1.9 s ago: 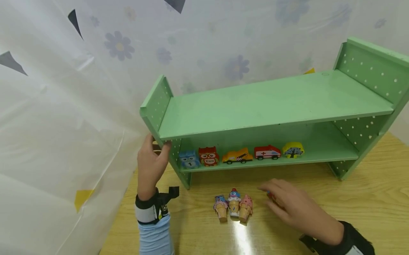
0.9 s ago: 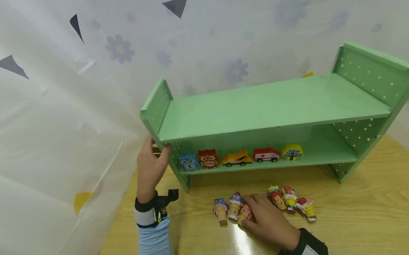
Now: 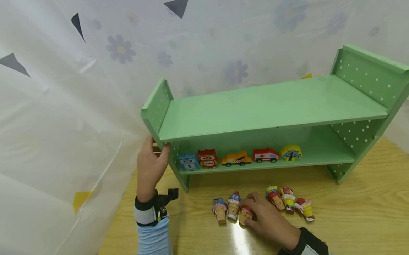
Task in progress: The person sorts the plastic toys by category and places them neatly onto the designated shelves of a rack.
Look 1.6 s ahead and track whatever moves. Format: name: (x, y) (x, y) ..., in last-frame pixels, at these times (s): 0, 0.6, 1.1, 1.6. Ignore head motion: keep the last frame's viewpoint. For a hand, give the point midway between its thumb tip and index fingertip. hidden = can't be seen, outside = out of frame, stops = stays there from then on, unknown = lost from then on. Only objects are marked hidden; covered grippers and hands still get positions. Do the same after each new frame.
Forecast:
pink pig ice cream cone figure: (245, 215) (249, 202) (252, 191) (234, 162)
right hand: (242, 214) (249, 201) (247, 192) (230, 162)

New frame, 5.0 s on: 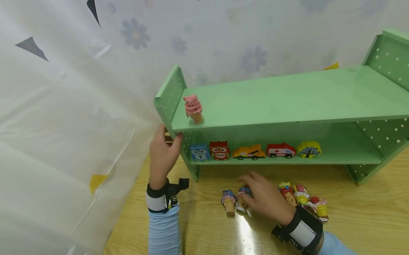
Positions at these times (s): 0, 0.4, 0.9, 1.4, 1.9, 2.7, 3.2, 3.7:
blue monster white ice cream cone figure with red hat: (243, 200) (242, 198) (243, 198) (243, 198) (243, 198) (238, 179) (221, 137) (218, 103)
right hand: (240, 188) (241, 191) (241, 194) (239, 195) (239, 195) (234, 177) (219, 134) (218, 101)

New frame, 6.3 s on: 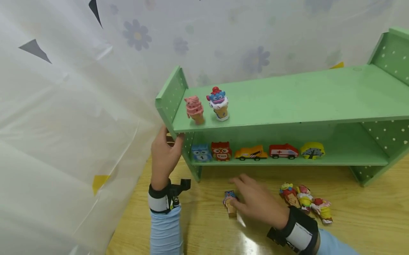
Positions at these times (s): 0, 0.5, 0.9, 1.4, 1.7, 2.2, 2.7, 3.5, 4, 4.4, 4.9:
blue Stitch pink ice cream cone figure: (230, 202) (230, 202) (229, 203) (229, 202) (230, 202) (232, 201) (239, 167) (250, 97) (246, 102) (245, 103) (244, 105)
right hand: (231, 193) (228, 195) (229, 200) (230, 198) (230, 199) (231, 199) (239, 167) (248, 95) (245, 99) (245, 100) (273, 106)

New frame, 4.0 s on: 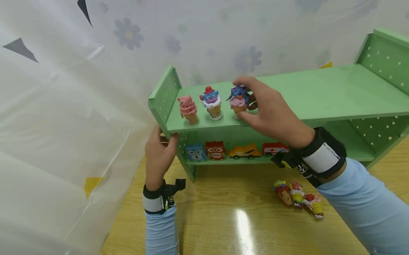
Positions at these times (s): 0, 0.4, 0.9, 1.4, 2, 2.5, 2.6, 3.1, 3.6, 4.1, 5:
green alien red ice cream cone figure: (283, 192) (283, 192) (283, 192) (283, 192) (279, 188) (278, 190) (278, 190) (278, 191) (275, 192) (270, 181) (272, 131)
right hand: (238, 99) (238, 99) (265, 105) (289, 160) (278, 184) (275, 190) (276, 190) (277, 191) (274, 190) (270, 181) (273, 133)

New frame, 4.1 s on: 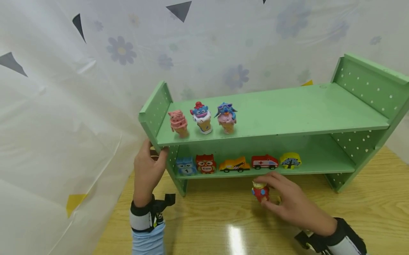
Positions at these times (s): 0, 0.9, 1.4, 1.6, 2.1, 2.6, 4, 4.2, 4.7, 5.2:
green alien red ice cream cone figure: (260, 192) (259, 143) (256, 116) stops
right hand: (259, 192) (260, 145) (256, 117) (255, 113) (253, 111) (257, 112) (280, 204) (281, 203) (284, 198) (281, 205)

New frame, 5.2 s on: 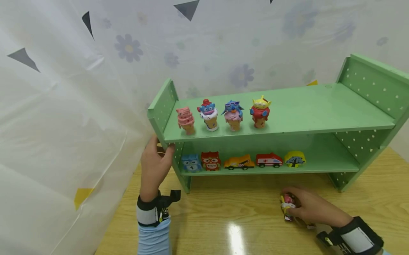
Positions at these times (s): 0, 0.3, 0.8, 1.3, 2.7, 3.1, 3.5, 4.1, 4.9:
pink bear yellow sundae figure: (288, 206) (287, 206) (285, 205) (282, 190) (289, 109) stops
right hand: (284, 203) (284, 204) (281, 203) (275, 188) (286, 106) (286, 108) (303, 108) (333, 164) (303, 208)

